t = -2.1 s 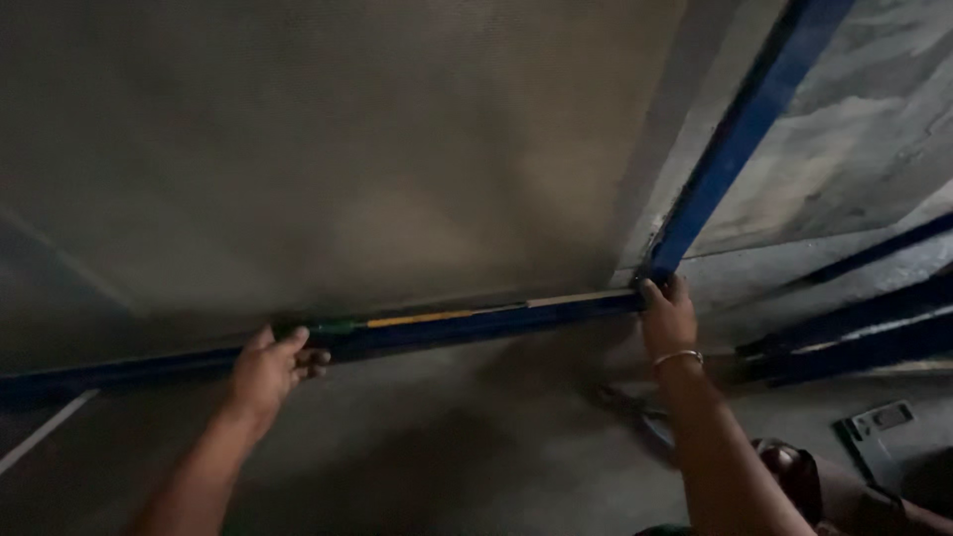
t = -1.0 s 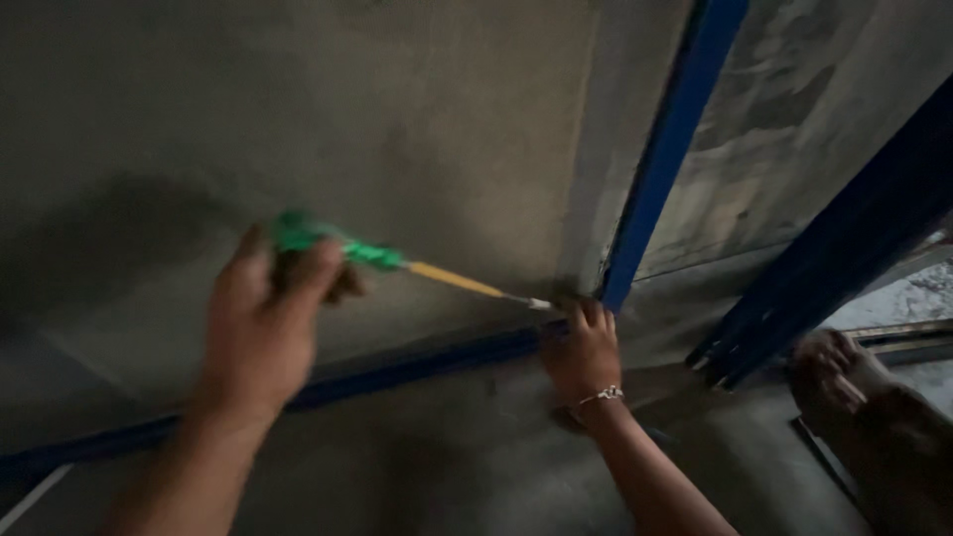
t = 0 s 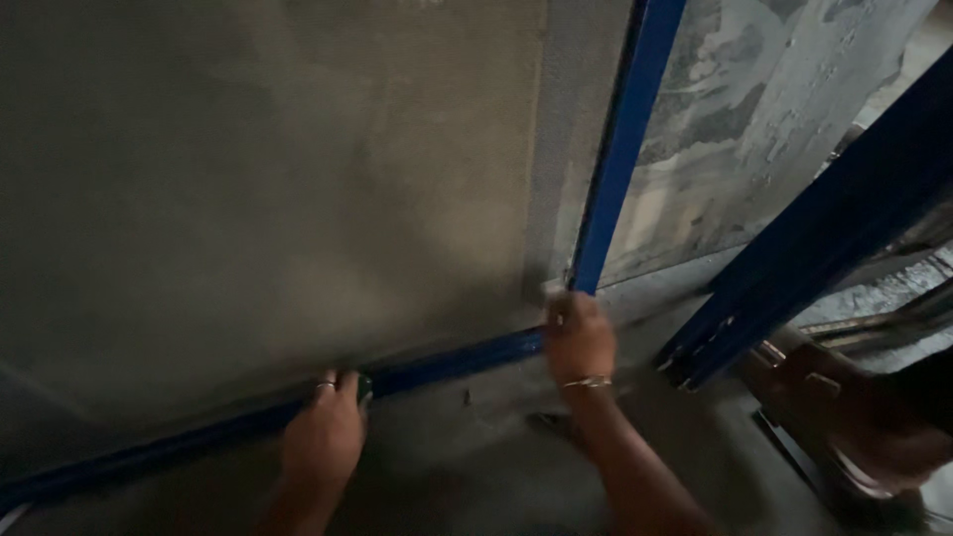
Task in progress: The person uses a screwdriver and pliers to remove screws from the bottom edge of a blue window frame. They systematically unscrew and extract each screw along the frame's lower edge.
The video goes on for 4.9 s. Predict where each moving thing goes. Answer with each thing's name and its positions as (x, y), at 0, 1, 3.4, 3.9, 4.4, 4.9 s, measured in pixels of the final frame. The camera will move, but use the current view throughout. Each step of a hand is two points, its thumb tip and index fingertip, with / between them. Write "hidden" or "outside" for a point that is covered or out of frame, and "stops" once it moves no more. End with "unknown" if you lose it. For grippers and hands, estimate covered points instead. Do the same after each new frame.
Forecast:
green-handled screwdriver with yellow shaft: (362, 390) (282, 487) outside stops
blue window frame with mesh screen: (305, 186) (305, 186) outside (166, 143) (248, 143) (158, 252)
white beading strip: (555, 290) (159, 334) hidden hidden hidden hidden
left hand: (359, 404)/(346, 374) (396, 444)/(392, 415) unknown
right hand: (545, 313)/(550, 310) (297, 349)/(298, 302) unknown

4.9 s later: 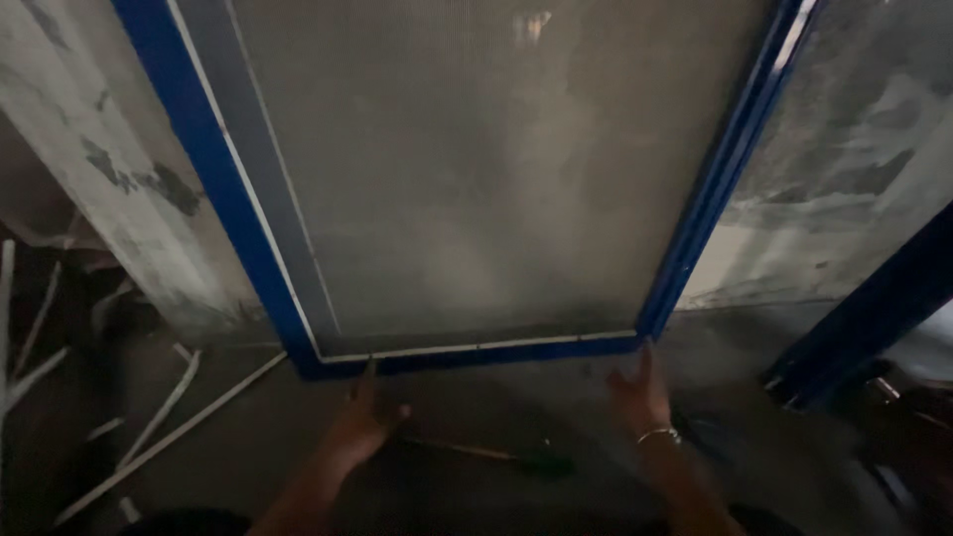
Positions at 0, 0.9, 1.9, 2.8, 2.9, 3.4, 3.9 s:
green-handled screwdriver with yellow shaft: (488, 453) (502, 436) (521, 298) (527, 293) (513, 299) (524, 276) (537, 276)
blue-handled pliers: (700, 432) (700, 432) (700, 432) (700, 432) (700, 432) (700, 432) (667, 422)
left hand: (406, 400)/(367, 357) (419, 412)/(400, 388) (438, 412)/(424, 387) (437, 411)/(421, 384) (445, 404)/(429, 374) (571, 271)/(567, 275) (564, 271)/(561, 272)
right hand: (604, 360)/(647, 320) (556, 465)/(548, 449) (593, 274)/(615, 260) (585, 266)/(624, 254) (568, 272)/(611, 262) (631, 304)/(640, 262) (668, 433)/(676, 415)

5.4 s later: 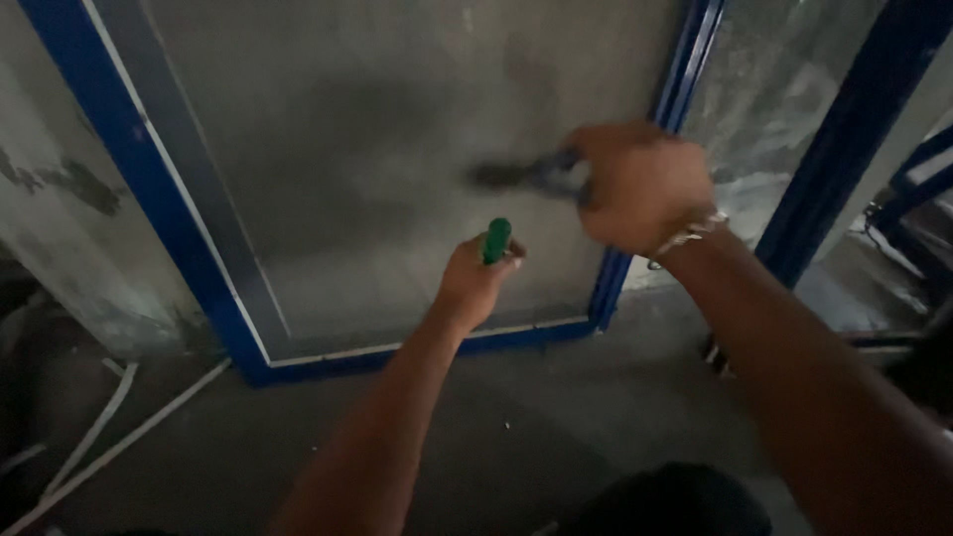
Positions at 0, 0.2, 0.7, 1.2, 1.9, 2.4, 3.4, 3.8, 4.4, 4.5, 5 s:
green-handled screwdriver with yellow shaft: (491, 256) (493, 257) (487, 250) (479, 252) (478, 284) (476, 312) (506, 453) (531, 407) (524, 405) (527, 404) (545, 396)
blue-handled pliers: (543, 176) (527, 229) (626, 164) (593, 382) hidden hidden (607, 386) stops
left hand: (518, 261)/(521, 258) (516, 255)/(523, 250) (510, 256)/(516, 252) (504, 256)/(509, 255) (490, 269)/(486, 258) (440, 344)/(439, 308) (433, 348)/(441, 319) (425, 352)/(432, 324) (426, 372)/(431, 323) (425, 370)/(431, 322) (419, 358)/(413, 333)
right hand: (584, 210)/(576, 179) (572, 217)/(570, 193) (563, 213)/(555, 189) (605, 387)/(613, 385) (402, 194)/(423, 212) (445, 244)/(450, 260) (504, 490)/(504, 463) (569, 458)/(555, 424) (567, 451)/(539, 408) (567, 450)/(538, 404) (582, 411)/(578, 388)

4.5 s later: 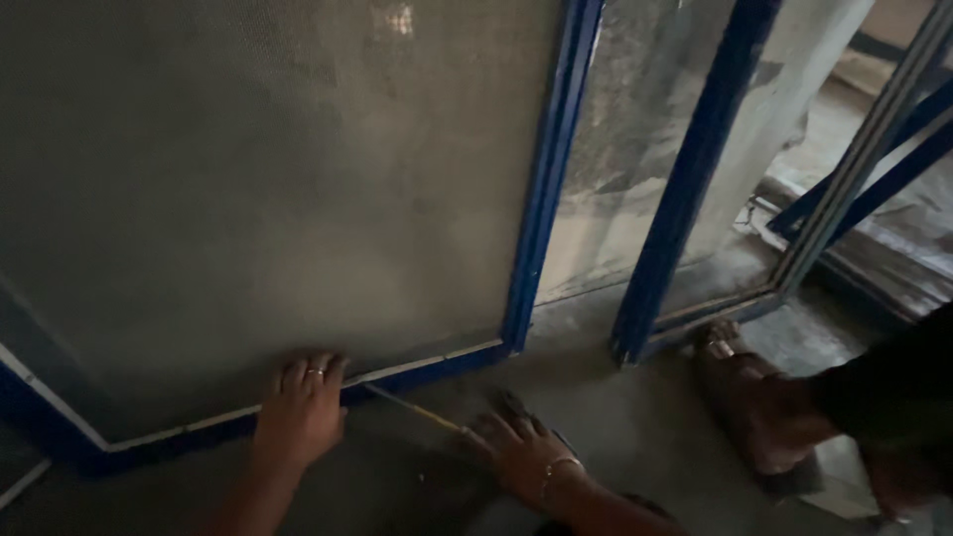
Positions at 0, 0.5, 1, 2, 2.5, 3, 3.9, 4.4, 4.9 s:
green-handled screwdriver with yellow shaft: (456, 427) (475, 414) (482, 388) (460, 374) (485, 416) (483, 369) (492, 445) (496, 352) (508, 389)
left hand: (340, 408)/(342, 354) (332, 395)/(325, 366) (326, 414)/(326, 379) (320, 422)/(308, 394) (329, 423)/(321, 382) (338, 427)/(328, 383) (345, 436)/(332, 389) (207, 439)/(120, 458) (155, 466)/(49, 477)
right hand: (500, 470)/(467, 426) (513, 425)/(507, 402) (522, 409)/(514, 400) (502, 387)/(511, 386) (512, 429)/(514, 423) (510, 381)/(533, 385) (514, 453)/(529, 472) (535, 357)/(517, 346) (557, 387)/(538, 377)

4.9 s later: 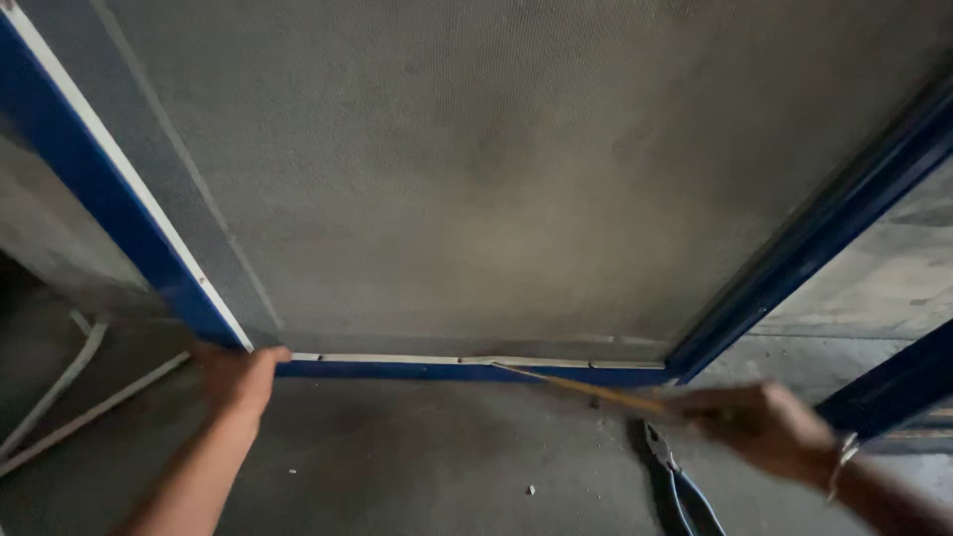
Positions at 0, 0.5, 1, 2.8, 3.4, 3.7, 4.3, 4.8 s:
green-handled screwdriver with yellow shaft: (625, 399) (617, 407) (613, 383) (361, 338) (407, 301) (420, 298) (395, 264) (416, 268)
blue-handled pliers: (675, 475) (675, 475) (675, 475) (675, 475) (579, 342) (487, 263) outside (476, 217)
left hand: (284, 351)/(209, 332) (281, 341)/(198, 322) (299, 335)/(229, 322) (462, 268)/(428, 311) (484, 250)/(451, 291) (490, 247)/(470, 274) (466, 214)/(444, 255) (480, 217)/(460, 259)
right hand: (689, 420)/(667, 399) (667, 439)/(648, 419) (653, 379)/(651, 386) (619, 331)/(651, 313) (587, 380)/(610, 334) (582, 278)/(574, 243) (666, 75)/(698, 10) (605, 187)/(594, 148)

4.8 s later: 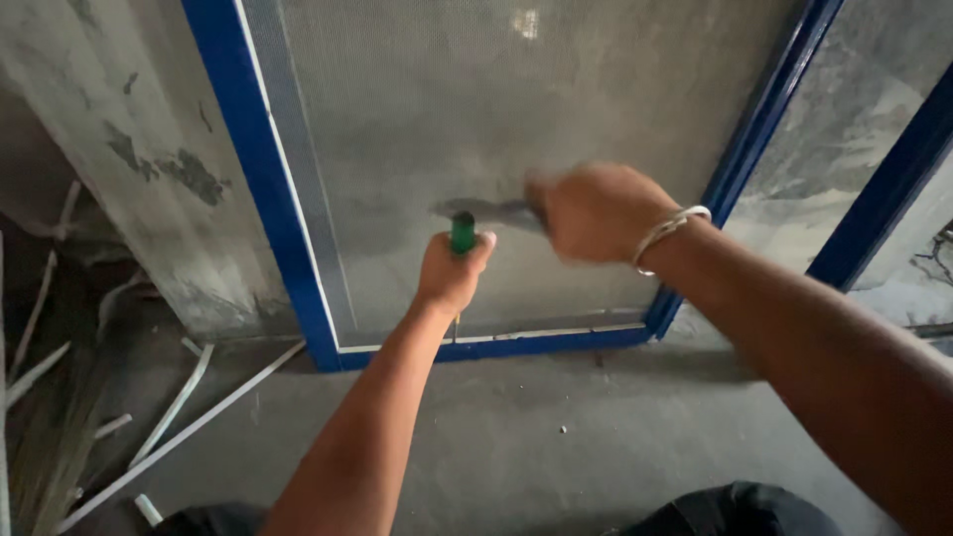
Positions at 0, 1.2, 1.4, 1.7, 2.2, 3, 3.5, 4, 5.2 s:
green-handled screwdriver with yellow shaft: (460, 265) (462, 260) (463, 263) (463, 270) (502, 355) (545, 445) (550, 418) (568, 402) (575, 380)
blue-handled pliers: (509, 213) (557, 377) (574, 412) (563, 386) stops
left hand: (489, 238)/(476, 272) (493, 218)/(478, 255) (494, 248)/(476, 259) (430, 362)/(422, 329) (439, 375)/(425, 337) (433, 379)/(422, 334) (427, 382)/(415, 337) (363, 358)/(323, 351) (345, 371)/(302, 362)
right hand: (581, 196)/(569, 173) (565, 390)/(576, 383) (571, 418)/(587, 394) (448, 175)/(441, 182) (452, 366)/(448, 358) (568, 503)/(542, 462) (591, 469)/(561, 421) (603, 434)/(576, 399) (627, 399)/(602, 384)

